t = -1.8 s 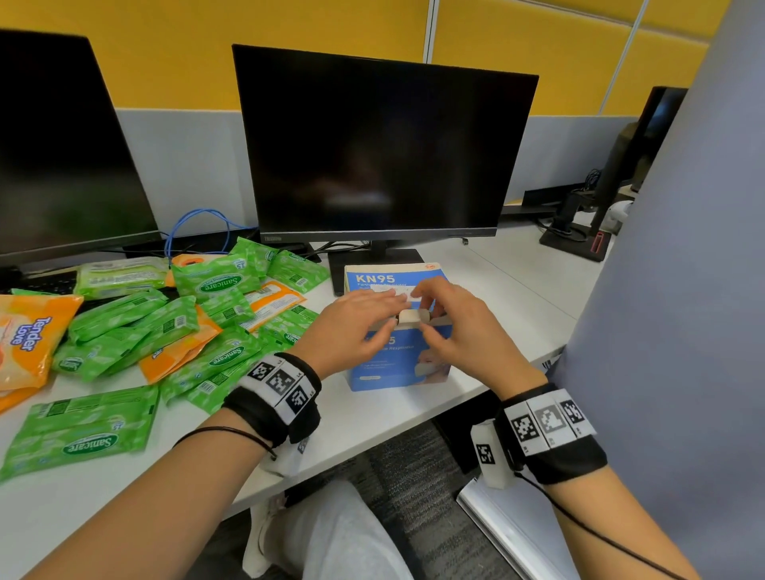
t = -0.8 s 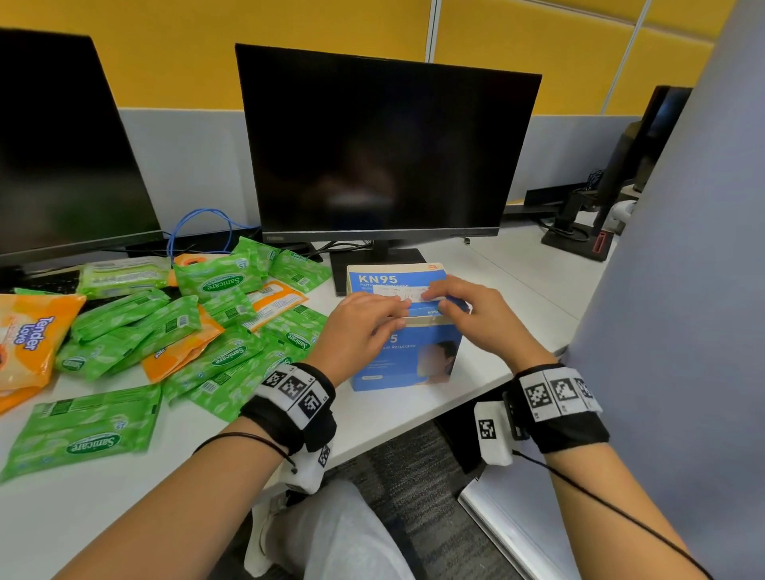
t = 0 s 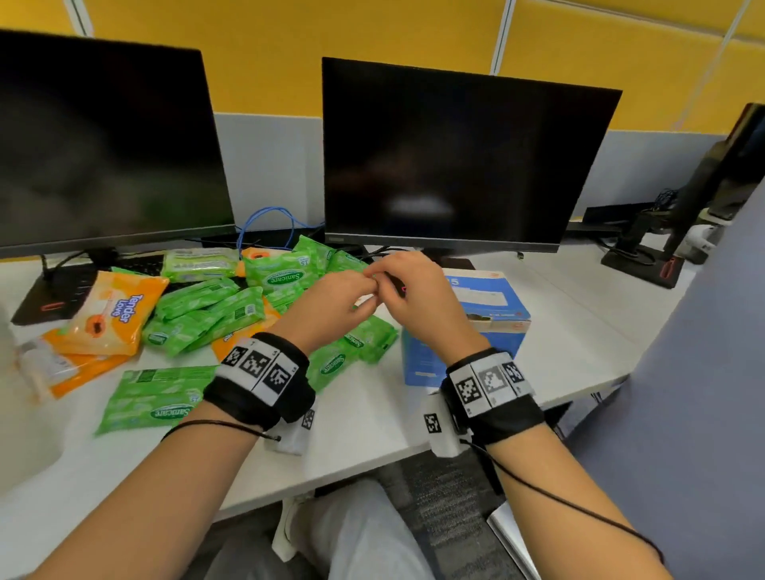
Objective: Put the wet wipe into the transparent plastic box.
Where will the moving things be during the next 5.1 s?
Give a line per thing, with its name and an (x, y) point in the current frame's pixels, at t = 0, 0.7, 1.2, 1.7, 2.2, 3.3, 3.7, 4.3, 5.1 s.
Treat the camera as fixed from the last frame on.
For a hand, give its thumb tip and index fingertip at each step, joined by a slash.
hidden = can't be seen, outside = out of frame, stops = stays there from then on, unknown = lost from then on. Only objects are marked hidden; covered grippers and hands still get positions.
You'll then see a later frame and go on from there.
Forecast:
transparent plastic box: (21, 413) outside outside outside (122, 406) (180, 345) (177, 350) (179, 349) (170, 353)
green Sanicare wipe pack: (155, 398) (143, 401) (184, 321) (168, 292) (84, 358) (120, 417) stops
green Sanicare wipe pack: (281, 349) (281, 349) (281, 349) (281, 349) (281, 349) (281, 349) (319, 345) (317, 344) (143, 301)
left hand: (379, 297)/(380, 303) (17, 368)/(16, 368) (2, 429)/outside (52, 330)/(83, 311) outside/(40, 300) (68, 305)/(97, 267) (46, 306)/(92, 264) (51, 305)/(93, 262) (54, 307)/(95, 265)
right hand: (379, 278)/(366, 278) (165, 446)/(146, 388) (169, 326)/(180, 326) (175, 295)/(164, 290) (109, 335)/(97, 335) (312, 277)/(312, 286) (327, 350)/(325, 324) (323, 349)/(324, 331) (160, 284)/(171, 262)

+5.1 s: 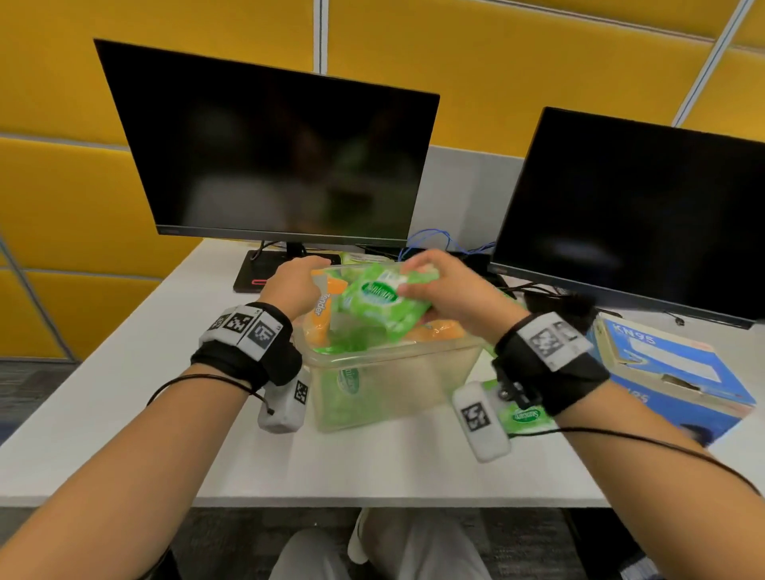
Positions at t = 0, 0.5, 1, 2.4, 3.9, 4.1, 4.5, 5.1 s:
transparent plastic box: (388, 347) (389, 347) (390, 347) (400, 344) (402, 342) (402, 344) (408, 345) (411, 342)
green Sanicare wipe pack: (382, 299) (351, 375) (349, 381) (349, 381) hidden hidden hidden hidden
green Sanicare wipe pack: (524, 413) (524, 413) (524, 413) (546, 265) (358, 381) (356, 376) (360, 369) (360, 369)
green Sanicare wipe pack: (520, 357) (520, 357) (520, 357) (520, 357) (520, 357) (520, 357) (520, 357) (501, 364)
left hand: (301, 288)/(327, 259) (303, 288)/(327, 257) (301, 285)/(329, 257) (307, 286)/(330, 258) (309, 285)/(335, 258) (309, 284)/(336, 257) (310, 286)/(339, 257) (316, 283)/(343, 256)
right hand: (400, 288)/(406, 271) (362, 369)/(376, 374) (403, 284)/(393, 283) (515, 267)/(535, 253) (355, 375)/(335, 360) (354, 389)/(337, 386) (523, 258)/(509, 249) (491, 373)/(503, 359)

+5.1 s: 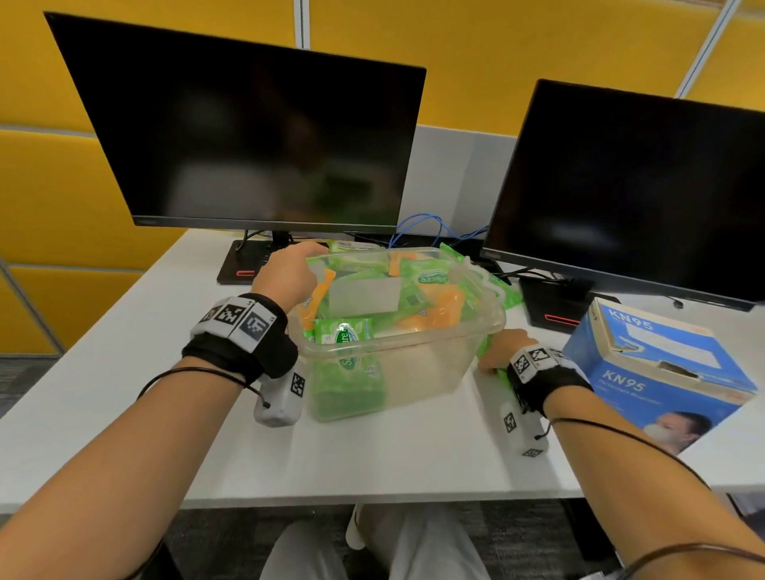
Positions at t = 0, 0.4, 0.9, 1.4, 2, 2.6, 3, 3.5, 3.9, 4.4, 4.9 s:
transparent plastic box: (397, 332) (396, 332) (398, 333) (398, 332) (411, 335) (444, 329) (445, 331) (447, 328) (457, 330) stops
green Sanicare wipe pack: (493, 353) (524, 238) (362, 303) (336, 330) (401, 318) (401, 318) (401, 318) (401, 318) (401, 318) hidden hidden
green Sanicare wipe pack: hidden hidden hidden hidden hidden (340, 315) (352, 307) (343, 217) (428, 249) (404, 312) (402, 310)
left hand: (295, 274)/(324, 244) (295, 275)/(325, 244) (296, 274)/(325, 245) (296, 272)/(325, 244) (319, 273)/(336, 255) (348, 299)/(346, 292) (347, 292)/(344, 287) (302, 205)/(309, 216) (395, 241)/(392, 264) (351, 340)/(347, 320) (352, 326)/(341, 293)
right hand: (482, 362)/(495, 347) (509, 231)/(527, 217) (367, 279)/(378, 289) (331, 345)/(354, 354) (439, 284)/(441, 240) (526, 286)/(516, 249) (525, 288)/(517, 250) (511, 265)/(513, 234) (427, 246)/(441, 232) (402, 309)/(423, 309) (394, 321)/(421, 318)

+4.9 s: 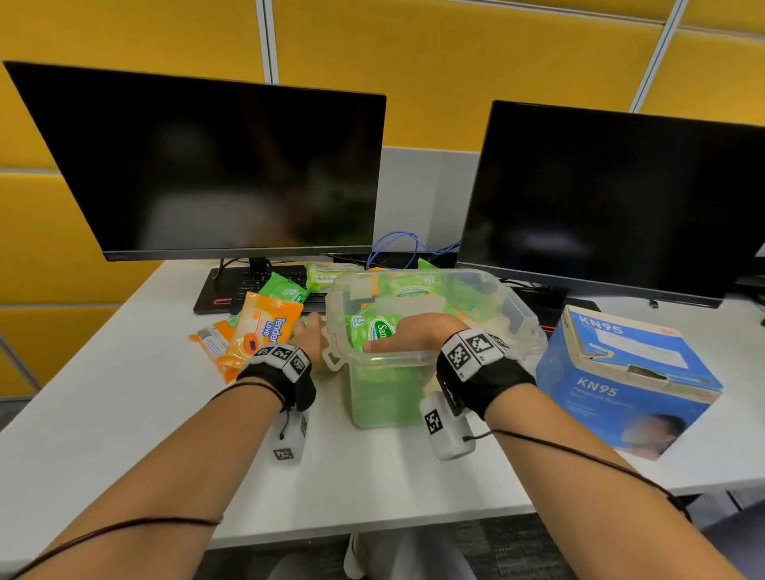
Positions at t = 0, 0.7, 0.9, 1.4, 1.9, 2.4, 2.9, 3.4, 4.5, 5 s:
green Sanicare wipe pack: (318, 332) (356, 264) (385, 304) (378, 332) (373, 328) (373, 328) (381, 327) stops
green Sanicare wipe pack: (277, 293) (277, 293) (277, 293) (277, 293) (276, 298) (289, 299) (378, 248) (458, 323) (435, 381) hidden
left hand: (329, 349)/(318, 316) (345, 232)/(339, 235) (386, 272)/(377, 262) (376, 310)/(398, 310) (296, 318)/(261, 303) (291, 310)/(268, 315) (356, 265)/(348, 250) (412, 341)/(417, 314) (337, 281)/(327, 287) (318, 289)/(312, 290)
right hand: (367, 343)/(397, 337) (396, 254)/(424, 231) (370, 289)/(390, 263) (373, 304)/(389, 317) (376, 314)/(390, 323) (371, 312)/(384, 327) (438, 239)/(406, 254) (463, 297)/(458, 298) (442, 354)/(442, 353) (435, 355)/(444, 353)

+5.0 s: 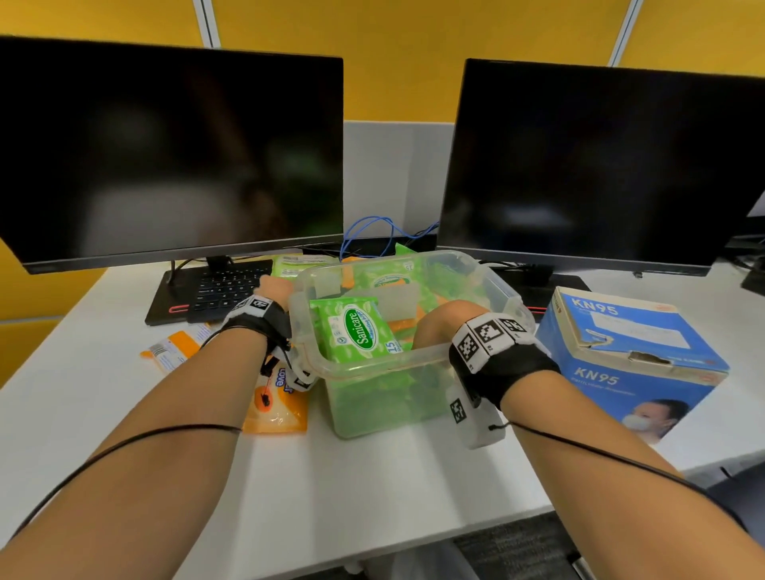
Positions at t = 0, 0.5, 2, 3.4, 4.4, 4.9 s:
transparent plastic box: (404, 341) (404, 341) (404, 341) (404, 341) (424, 340) (420, 338)
pale green wipe pack: (301, 268) (299, 265) (260, 267) (417, 351) (439, 335) (439, 335)
left hand: (286, 288)/(280, 289) (279, 278)/(278, 283) (254, 266)/(245, 272) (403, 352)/(404, 332) (333, 256)/(335, 273) unknown
right hand: (420, 351)/(430, 348) (422, 356)/(432, 354) (404, 330)/(418, 329) (431, 351)/(431, 353) (483, 288)/(480, 245) (487, 283)/(479, 238)

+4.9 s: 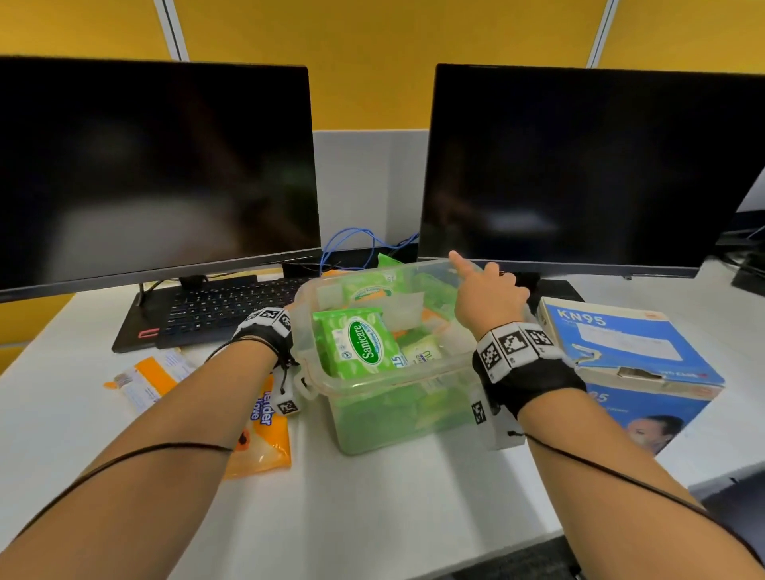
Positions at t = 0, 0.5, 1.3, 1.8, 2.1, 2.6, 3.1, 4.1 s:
transparent plastic box: (400, 356) (400, 356) (373, 383) (373, 383) (373, 383) (378, 379) (311, 377) (293, 370)
green Sanicare wipe pack: (291, 352) (295, 348) (313, 220) (440, 306) (399, 360) (326, 402) stops
bunch of orange wipe packs: hidden (344, 287) (287, 103) (204, 254) (191, 363) (256, 394) hidden hidden
right hand: (469, 295)/(459, 248) (467, 297)/(457, 249) (312, 230)/(334, 216) (431, 314)/(434, 304) (366, 342)/(402, 322) (404, 361)/(406, 339) (415, 285)/(405, 304) (410, 229)/(412, 224)

